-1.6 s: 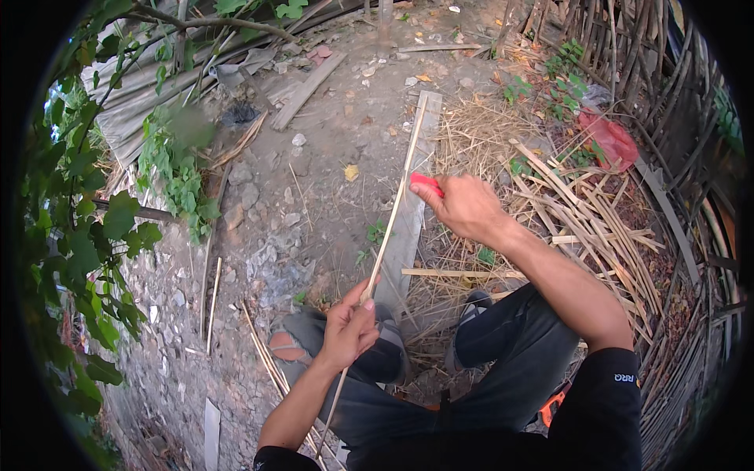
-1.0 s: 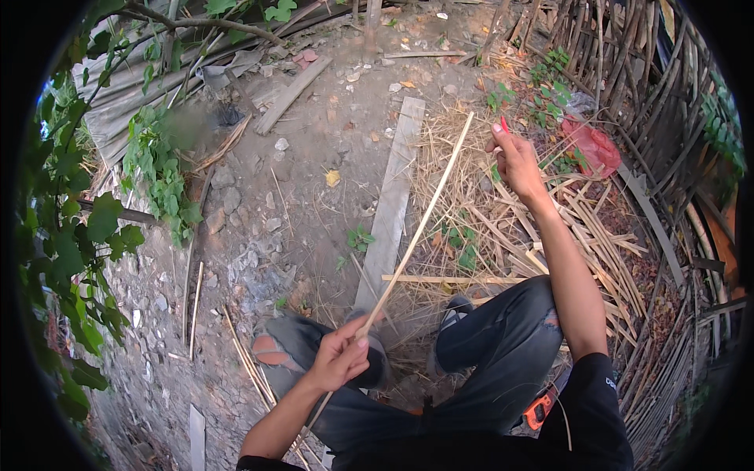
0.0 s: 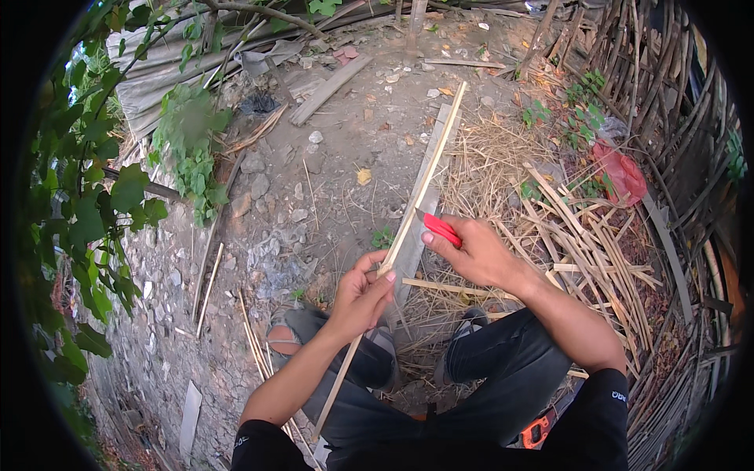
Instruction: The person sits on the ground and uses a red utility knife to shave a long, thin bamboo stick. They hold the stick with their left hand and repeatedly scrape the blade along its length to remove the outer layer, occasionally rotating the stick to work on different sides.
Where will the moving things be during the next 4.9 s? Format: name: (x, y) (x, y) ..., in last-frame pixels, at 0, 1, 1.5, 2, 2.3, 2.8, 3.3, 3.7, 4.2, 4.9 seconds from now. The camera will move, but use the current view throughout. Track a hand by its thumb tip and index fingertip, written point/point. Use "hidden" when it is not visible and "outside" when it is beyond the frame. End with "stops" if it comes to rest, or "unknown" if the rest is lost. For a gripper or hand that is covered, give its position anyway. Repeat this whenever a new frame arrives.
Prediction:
long thin bamboo stick: (390, 259) (403, 304) (416, 260) (379, 268) (377, 288) (370, 295) (385, 256) (377, 281) (384, 292) (382, 270)
red utility knife: (441, 227) (460, 206) (469, 195) (401, 281) (425, 225) (418, 245) (409, 268) (433, 209) (421, 238) (404, 280)
left hand: (391, 273)/(393, 255) (367, 371)/(364, 347) (411, 296)/(404, 270) (385, 291)/(374, 272) (387, 299)/(378, 281) (359, 339)/(357, 323) (387, 275)/(385, 259) (385, 291)/(381, 273) (355, 353)/(359, 332) (370, 280)/(390, 268)
right hand: (427, 239)/(443, 237) (549, 162)/(543, 189) (442, 204)/(447, 214) (399, 292)/(424, 291) (416, 228)/(440, 243) (529, 155)/(526, 182) (405, 279)/(424, 268) (426, 213)/(448, 225) (543, 159)/(546, 187) (398, 291)/(413, 287)

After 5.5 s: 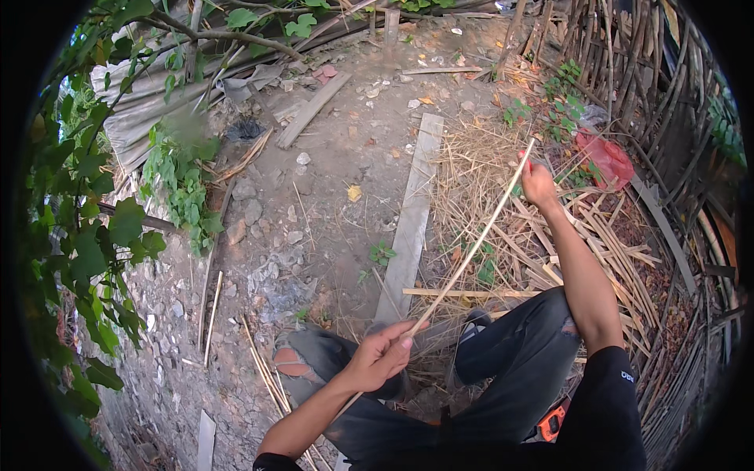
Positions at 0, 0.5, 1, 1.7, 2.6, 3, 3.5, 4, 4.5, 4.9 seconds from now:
long thin bamboo stick: (442, 296) (413, 287) (379, 280) (380, 296) (376, 281) (380, 300) (397, 297) (373, 296) (419, 300) (414, 296)
red utility knife: (524, 160) (458, 199) (404, 289) (419, 231) (406, 292) (430, 208) (414, 247) (396, 288) (510, 156) (528, 147)
left hand: (405, 336)/(420, 318) (402, 319)/(413, 301) (373, 304)/(381, 282) (374, 309)/(383, 289) (382, 308)/(373, 283) (390, 320)/(380, 292) (397, 330)/(388, 302) (379, 318)/(367, 292) (396, 340)/(393, 311) (403, 336)/(398, 310)
right hand: (516, 154)/(522, 180) (435, 208)/(450, 224) (397, 301)/(420, 293) (409, 236)/(434, 242) (403, 294)/(426, 287) (426, 210)/(448, 221) (519, 156)/(525, 181) (390, 296)/(412, 287) (499, 155)/(508, 178) (513, 147)/(500, 168)

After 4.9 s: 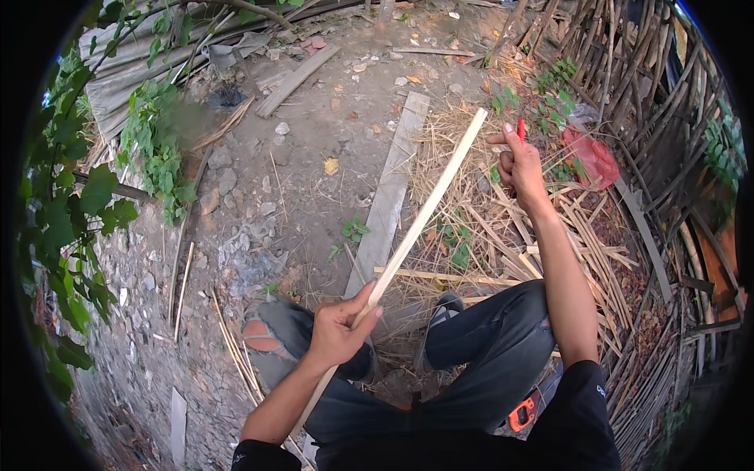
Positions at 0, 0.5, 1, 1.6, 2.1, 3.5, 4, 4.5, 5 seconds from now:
long thin bamboo stick: (390, 272) (378, 262) (347, 269) (345, 270) (344, 273) (390, 272) (344, 267) (358, 262) (396, 275)
red utility knife: (522, 131) (435, 183) (360, 283) (434, 180) (358, 286) (477, 153) (374, 269) (369, 288) (395, 244)
left hand: (376, 314)/(372, 285) (362, 302)/(375, 276) (330, 282)/(349, 262) (328, 292)/(348, 267) (309, 282)/(342, 263) (365, 312)/(379, 288) (341, 291)/(350, 268) (346, 300)/(353, 275) (365, 328)/(373, 298)
right hand: (507, 128)/(490, 148) (405, 195)/(414, 206) (357, 294)/(381, 286) (422, 181)/(441, 208) (358, 291)/(388, 287) (458, 154)/(454, 179) (367, 283)/(392, 273) (370, 283)/(395, 270) (514, 124)/(512, 158)

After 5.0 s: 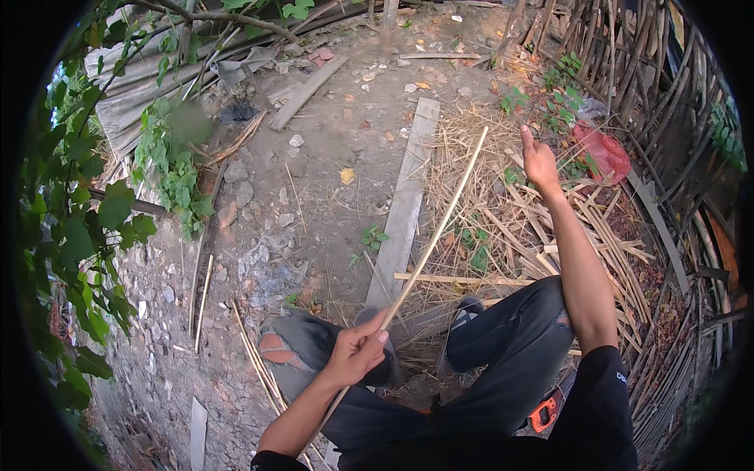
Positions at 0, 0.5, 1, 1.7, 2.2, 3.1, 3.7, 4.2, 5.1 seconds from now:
long thin bamboo stick: (411, 283) (394, 280) (359, 289) (372, 300) (399, 302) (374, 288) (382, 285) (393, 293) (375, 285)
red utility knife: (408, 253) (430, 207) (382, 296) (426, 210) (421, 214) (412, 222) (449, 151) (527, 138) (416, 231)
left hand: (383, 336)/(389, 306) (380, 322)/(385, 298) (355, 310)/(361, 284) (368, 316)/(371, 288) (385, 338)/(391, 308) (371, 325)/(364, 296) (379, 315)/(372, 286) (385, 333)/(380, 304) (374, 322)/(363, 296)
right hand: (517, 126)/(518, 160) (405, 219)/(415, 231) (377, 304)/(397, 288) (415, 217)/(438, 218) (519, 130)/(517, 161) (405, 229)/(431, 228) (432, 163)/(457, 178) (513, 131)/(513, 157) (408, 240)/(437, 240)

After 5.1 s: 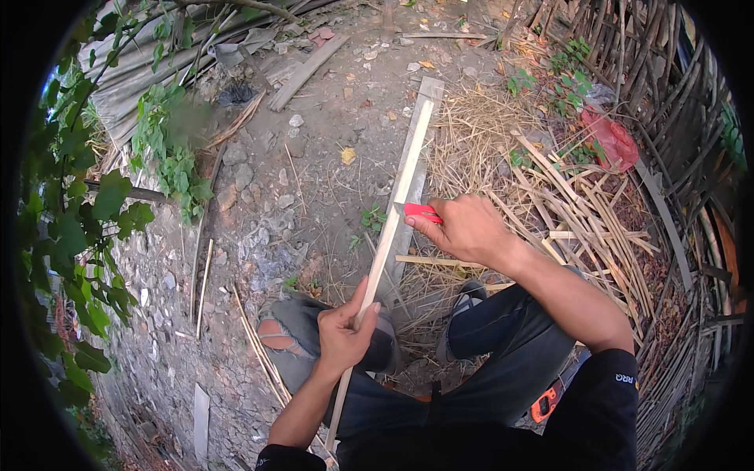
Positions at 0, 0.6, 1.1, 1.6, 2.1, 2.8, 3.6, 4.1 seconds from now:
long thin bamboo stick: (377, 268) (393, 284) (393, 280) (373, 262) (373, 267) (368, 267) (378, 289) (383, 281)
red utility knife: (422, 212) (456, 171) (483, 138) (404, 224) (425, 201) (392, 267) (458, 129) (441, 197)
left hand: (376, 307)/(365, 279) (380, 325)/(375, 298) (377, 324)/(375, 296) (351, 309)/(370, 287) (349, 311)/(372, 291) (347, 313)/(370, 292) (357, 323)/(380, 305) (361, 322)/(382, 303)
right hand: (413, 222)/(444, 223) (539, 107)/(542, 141) (458, 144)/(463, 169) (384, 253)/(413, 237) (407, 219)/(439, 224) (387, 271)/(424, 264) (452, 133)/(478, 168) (433, 206)/(463, 222)

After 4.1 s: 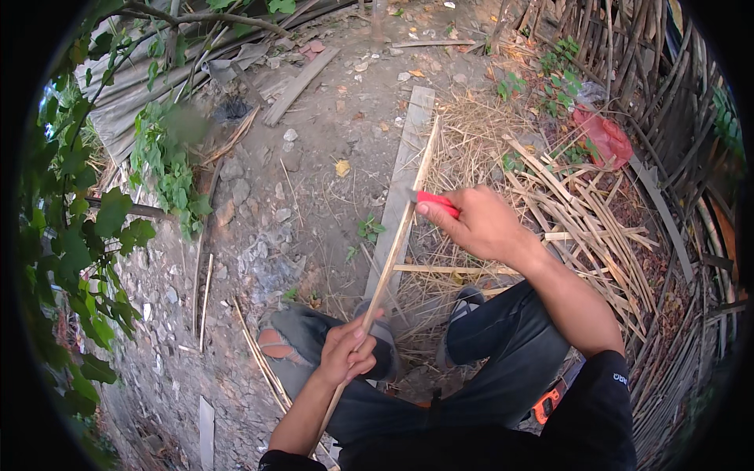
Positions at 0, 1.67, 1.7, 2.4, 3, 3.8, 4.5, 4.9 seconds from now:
long thin bamboo stick: (382, 286) (367, 281) (368, 281) (399, 291) (379, 281) (374, 295) (376, 293) (362, 295)
red utility knife: (436, 203) (399, 268) (400, 260) (504, 123) (397, 264) (431, 189) (399, 251) (406, 300)
left hand: (360, 327)/(382, 308) (361, 321)/(364, 294) (362, 322)/(364, 294) (379, 338)/(379, 311) (372, 328)/(367, 300) (375, 330)/(367, 301) (375, 325)/(370, 299) (373, 317)/(366, 297)
right hand: (428, 211)/(459, 227) (397, 275)/(428, 263) (399, 267)/(429, 258) (486, 128)/(501, 162) (386, 283)/(418, 271) (425, 191)/(451, 208) (392, 272)/(408, 266) (405, 323)/(409, 316)

